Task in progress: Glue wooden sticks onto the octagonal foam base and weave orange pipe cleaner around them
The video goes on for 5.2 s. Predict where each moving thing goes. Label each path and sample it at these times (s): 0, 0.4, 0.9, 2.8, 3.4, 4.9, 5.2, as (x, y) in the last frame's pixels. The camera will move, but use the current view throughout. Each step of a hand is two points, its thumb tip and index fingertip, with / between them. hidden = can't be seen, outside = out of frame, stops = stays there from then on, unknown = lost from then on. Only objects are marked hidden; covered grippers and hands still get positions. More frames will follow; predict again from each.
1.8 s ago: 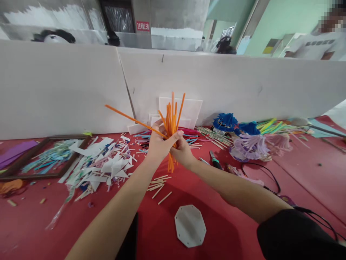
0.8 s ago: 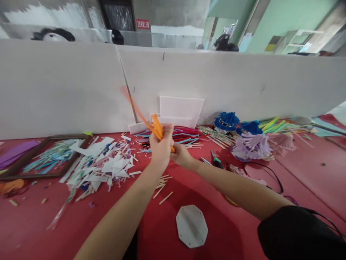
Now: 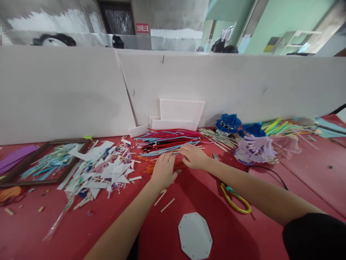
bunch of red pipe cleaners: hidden hidden hidden hidden (162, 134) (148, 142) (156, 143)
right hand: (182, 157)/(178, 154) (175, 149)/(173, 145) (177, 150)/(176, 149) (168, 143)/(167, 139) (165, 142)/(164, 138) (165, 122)/(162, 121) (154, 133)/(158, 131)

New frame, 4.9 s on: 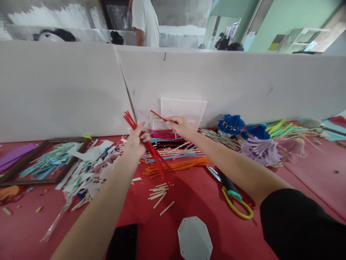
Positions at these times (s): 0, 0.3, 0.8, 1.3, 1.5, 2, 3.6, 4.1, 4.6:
bunch of red pipe cleaners: (148, 144) (156, 144) (134, 149) (147, 157) (148, 157) (146, 155) hidden (145, 152) (140, 151)
left hand: (141, 120)/(143, 124) (141, 123)/(143, 128) (119, 125)/(116, 129) (125, 131)/(131, 129) (129, 135)/(134, 132) (128, 139)/(137, 146) unknown
right hand: (166, 122)/(163, 121) (155, 134)/(158, 132) (171, 146)/(170, 143) (174, 140)/(174, 136) (173, 135)/(174, 132) (153, 144)/(155, 146) (169, 139)/(169, 135) (156, 132)/(155, 130) (165, 132)/(167, 130)

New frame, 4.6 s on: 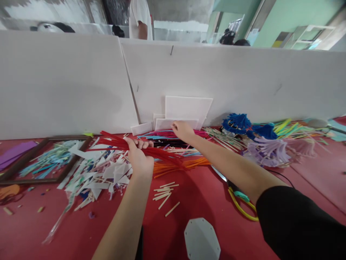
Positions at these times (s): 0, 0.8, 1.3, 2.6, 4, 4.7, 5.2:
bunch of red pipe cleaners: (144, 150) (152, 155) (152, 152) (161, 157) (157, 157) stops
left hand: (126, 136)/(137, 144) (140, 137)/(140, 147) (139, 135)/(146, 136) (146, 134)/(150, 146) (144, 139)/(145, 151) (143, 135)/(150, 142) (138, 141)/(142, 150)
right hand: (169, 130)/(171, 129) (177, 136)/(178, 132) (153, 144)/(155, 148) (164, 138)/(160, 136) (173, 134)/(173, 129) (156, 145)/(149, 144) (175, 134)/(174, 130)

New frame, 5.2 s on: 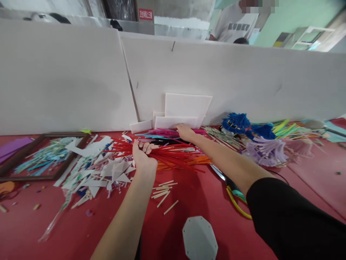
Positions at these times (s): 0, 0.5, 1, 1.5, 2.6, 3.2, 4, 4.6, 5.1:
bunch of red pipe cleaners: (157, 154) (156, 155) (156, 154) (157, 155) (156, 154) (157, 155) (158, 156) (146, 150) (131, 147)
left hand: (137, 138)/(141, 148) (138, 138)/(141, 147) (139, 138)/(142, 147) (138, 138)/(141, 147) (139, 138)/(141, 147) (140, 139)/(142, 147) (142, 139)/(145, 147) (126, 132)/(134, 145) (139, 128)/(136, 133)
right hand: (174, 133)/(174, 129) (174, 134)/(174, 130) (175, 135)/(175, 132) (175, 132)/(175, 128) (176, 129)/(174, 125) (176, 133)/(174, 130) (177, 119)/(177, 115) (160, 141)/(155, 141) (175, 143)/(174, 123)

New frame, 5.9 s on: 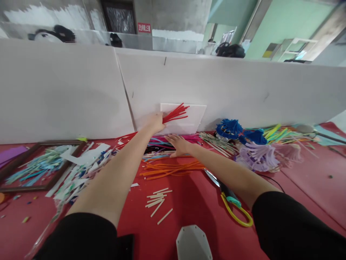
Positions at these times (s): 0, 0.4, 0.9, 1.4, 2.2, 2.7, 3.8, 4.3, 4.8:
bunch of orange pipe cleaners: (172, 169) (172, 169) (172, 169) (172, 169) (172, 169) (172, 169) (172, 169) (168, 158) (165, 157)
bunch of red pipe cleaners: (147, 134) (153, 127) (153, 127) (151, 124) (141, 128) (132, 150) (163, 151) (167, 149) (167, 149)
bunch of blue, pink and black pipe cleaners: (170, 146) (170, 146) (169, 145) (168, 147) (168, 141) (172, 140) (165, 139) stops
right hand: (171, 158)/(165, 137) (171, 157)/(166, 135) (172, 153)/(170, 136) (172, 147)/(168, 140) (167, 148)/(166, 143) (172, 127)/(172, 123) (180, 148)/(179, 144) (174, 169)/(172, 162) (223, 155)/(215, 153)

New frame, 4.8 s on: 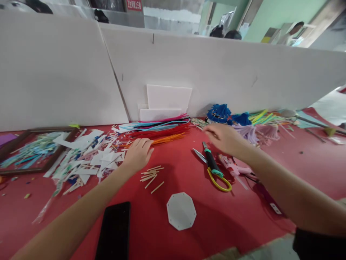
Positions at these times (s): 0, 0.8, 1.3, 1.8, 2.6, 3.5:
white octagonal foam base: (181, 211) (183, 214) (154, 179) (158, 184) stops
pink hot glue gun: (235, 167) (244, 165) (207, 171) (202, 189) (202, 187) (202, 177)
left hand: (152, 149)/(154, 142) (185, 224)/(181, 199) (153, 180)/(149, 170) (157, 183)/(152, 172) stops
right hand: (207, 134)/(201, 133) (241, 164)/(238, 158) (199, 181)/(193, 177) (197, 192)/(197, 197) (198, 192)/(202, 198) (201, 195)/(196, 192)

